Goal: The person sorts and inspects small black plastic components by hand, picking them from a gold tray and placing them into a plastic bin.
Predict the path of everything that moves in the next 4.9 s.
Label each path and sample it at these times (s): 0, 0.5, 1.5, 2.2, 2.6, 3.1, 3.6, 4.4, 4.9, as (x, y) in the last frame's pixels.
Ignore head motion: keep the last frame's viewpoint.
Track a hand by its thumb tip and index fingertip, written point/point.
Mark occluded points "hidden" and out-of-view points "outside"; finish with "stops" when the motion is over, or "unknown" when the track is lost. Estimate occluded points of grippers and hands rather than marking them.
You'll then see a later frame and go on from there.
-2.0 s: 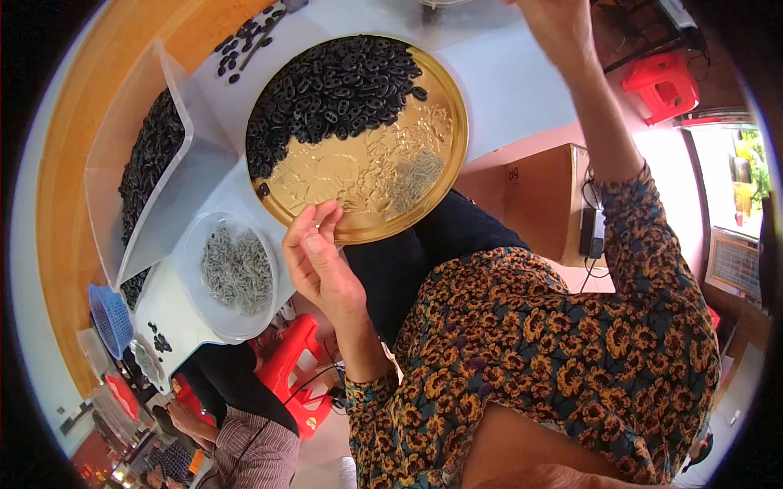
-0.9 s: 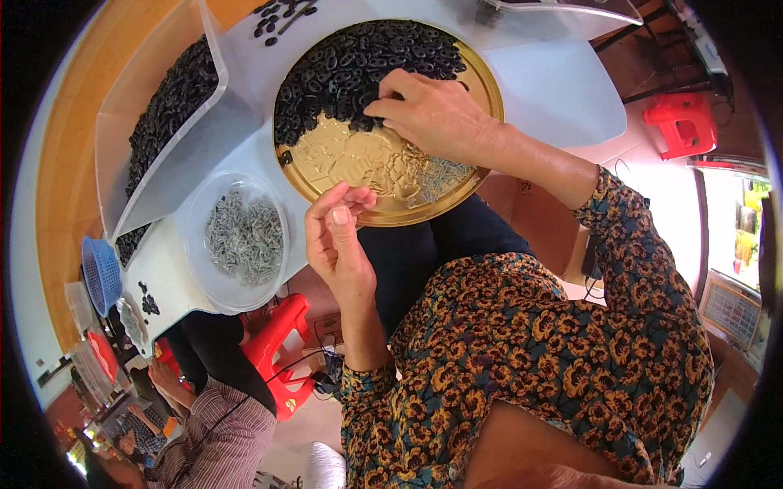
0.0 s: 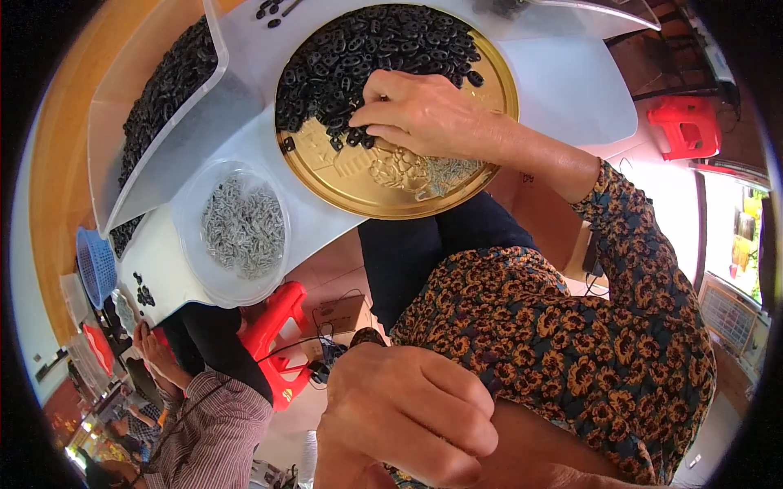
small black plastic insert: hidden hidden hidden hidden (344, 165) (363, 216) (361, 223) (358, 218) (358, 218)
left hand: outside outside (382, 270)/(397, 221) (353, 256)/(372, 217) (333, 196)/(327, 181) (356, 220)/(352, 207) (357, 229)/(350, 213) (351, 225)/(348, 209) (351, 225)/(347, 209)
right hand: (376, 128)/(363, 118) (405, 106)/(394, 98) (396, 141)/(383, 129) (353, 150)/(349, 138) (354, 161)/(359, 151) (386, 209)/(392, 198) (492, 107)/(490, 99) (435, 143)/(431, 136) (417, 155)/(425, 143)

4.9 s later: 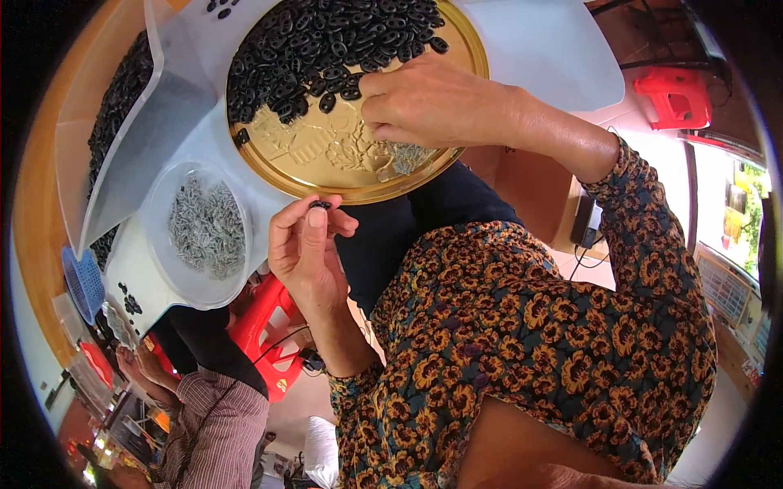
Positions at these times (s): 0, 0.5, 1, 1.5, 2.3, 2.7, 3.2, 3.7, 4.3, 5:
small black plastic insert: (321, 204) (324, 193) (334, 154) (334, 149) (339, 147) (336, 147) (330, 141) (334, 144) (341, 147) (330, 136)
tiny metal spring: hidden (356, 132) (348, 125) (345, 135) (342, 139) (337, 136) (330, 133) (339, 136) (337, 132) (334, 128)
left hand: (312, 213)/(308, 196) (316, 203)/(312, 185) (328, 166)/(322, 143) (329, 161)/(326, 145) (334, 159)/(333, 145) (334, 159)/(330, 147) (325, 154)/(324, 140) (329, 154)/(326, 142) (339, 156)/(333, 146) (322, 149)/(324, 135)
right hand: (381, 130)/(389, 117) (374, 126)/(377, 117) (358, 125)/(346, 117) (359, 132)/(351, 125) (351, 138)/(353, 131) (350, 141)/(349, 129) (342, 128)/(340, 131) (351, 130)/(350, 134) (358, 143)/(360, 128) (353, 113)/(341, 117)

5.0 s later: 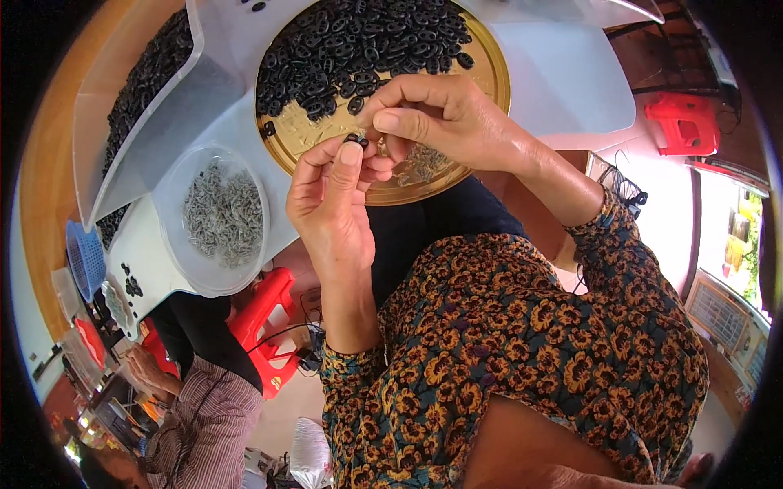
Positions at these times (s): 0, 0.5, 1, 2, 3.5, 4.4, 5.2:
small black plastic insert: (356, 139) (367, 152) (361, 158) (362, 159) (365, 171) (337, 182) (341, 178)
black oval plastic shell: hidden hidden hidden hidden (363, 123) (352, 146) (363, 156)
tiny metal spring: (361, 132) hidden hidden hidden (374, 166) (344, 177) (349, 173)
left hand: (347, 150)/(350, 138) (362, 158)/(358, 147) (361, 166)/(358, 158) (363, 166)/(361, 159) (363, 180)/(358, 164) (329, 194)/(324, 169) (331, 189)/(327, 171)
right hand: (380, 119)/(368, 122) (386, 151)/(384, 138) (384, 174)/(386, 157) (387, 181)/(402, 160) (387, 125)/(377, 114) (374, 149)/(360, 140) (378, 162)/(373, 139)

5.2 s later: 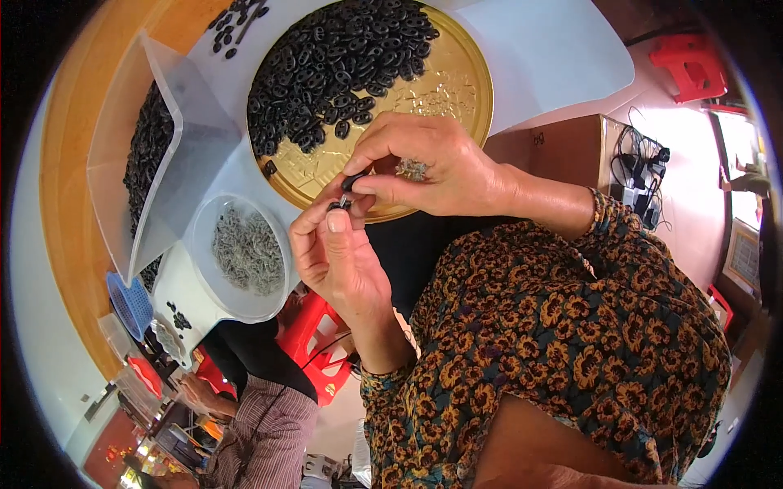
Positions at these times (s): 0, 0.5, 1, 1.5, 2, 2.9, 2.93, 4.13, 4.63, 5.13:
small black plastic insert: (339, 205) (347, 190) (345, 185) (346, 183) (346, 183) (353, 204) (353, 204) (352, 224) (353, 228) (384, 107)
black oval plastic shell: (354, 181) (354, 165) (350, 165) (350, 169) (347, 173) (346, 192) (346, 193) (345, 212) (351, 225) (384, 104)
left hand: (331, 219)/(325, 202) (340, 202)/(336, 191) (341, 194)/(334, 184) (342, 193)/(339, 184) (342, 193)/(346, 186) (352, 212)/(340, 204) (352, 212)/(340, 205) (350, 236)/(336, 192) (360, 243)/(359, 211) (367, 227)/(331, 190)
right hand: (370, 183)/(359, 163) (370, 155)/(360, 155) (368, 159)/(361, 153) (367, 169)/(360, 155) (366, 174)/(359, 162) (364, 188)/(354, 185) (364, 187)/(355, 184) (361, 200)/(346, 176) (370, 213)/(344, 181) (410, 97)/(394, 74)

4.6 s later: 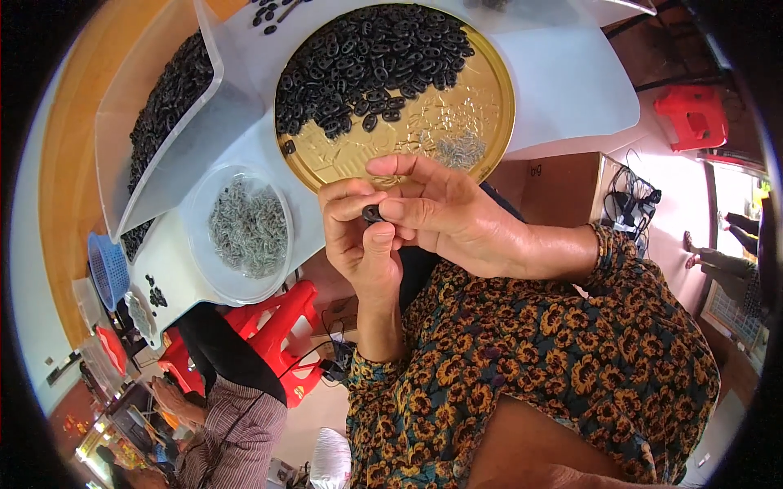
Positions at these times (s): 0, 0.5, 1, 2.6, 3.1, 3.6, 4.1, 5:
small black plastic insert: (373, 216) (431, 106) hidden hidden hidden hidden hidden hidden
black oval plastic shell: (372, 213) (432, 103) hidden hidden hidden hidden hidden hidden
small black plastic insert: hidden hidden hidden hidden (326, 144) (339, 164) (320, 187) (357, 192)
left hand: (383, 229)/(380, 202) (387, 218)/(355, 178) (342, 200)/(333, 180) outside (417, 327)/(429, 280) (341, 174)/(330, 162) (310, 197)/(306, 185) (356, 197)/(342, 188)
right hand: (395, 204)/(369, 170) (457, 101)/(444, 79) (494, 20)/(478, 6) (348, 133)/(336, 123) (336, 138)/(329, 131) (349, 162)/(346, 158) (343, 126)/(340, 120) (376, 194)/(370, 187)

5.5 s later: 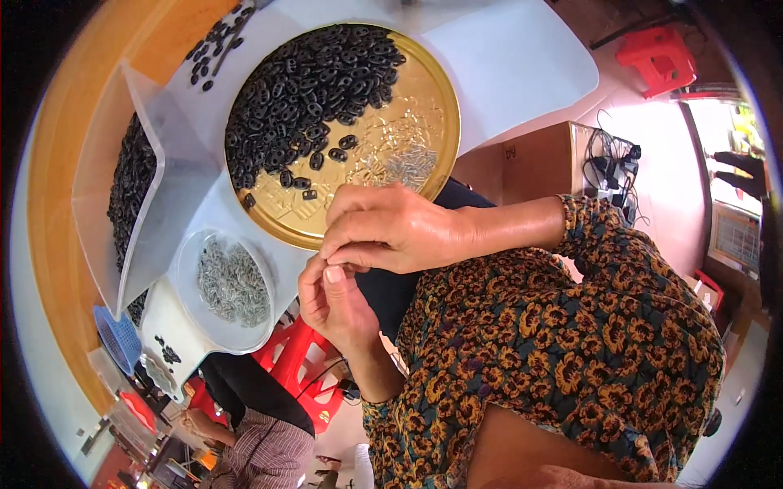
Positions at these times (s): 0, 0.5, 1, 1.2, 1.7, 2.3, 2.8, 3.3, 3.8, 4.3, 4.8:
small black plastic insert: (317, 247) (319, 260) (319, 258) (321, 257) (316, 246) (324, 215) (316, 218) (305, 212) (311, 217) stops
tiny metal spring: hidden hidden hidden hidden (363, 160) (338, 201) (325, 206) (327, 208) (329, 210) (325, 218) (324, 204)
left hand: (325, 272)/(322, 250) (316, 269)/(306, 252) (316, 266)/(307, 250) (318, 266)/(309, 251) (313, 255)/(304, 242) (333, 220)/(312, 212) (324, 220)/(303, 217) (312, 214)/(296, 212) (318, 221)/(300, 216) (312, 220)/(297, 216) (320, 223)/(305, 216)
right hand: (344, 261)/(332, 251) (405, 102)/(400, 90) (382, 153)/(378, 143) (376, 159)/(375, 146) (377, 157)/(376, 146) (348, 202)/(346, 197) (338, 208)/(337, 202) (342, 220)/(326, 207) (340, 204)/(327, 190) (345, 217)/(331, 208) (334, 196)/(329, 192)

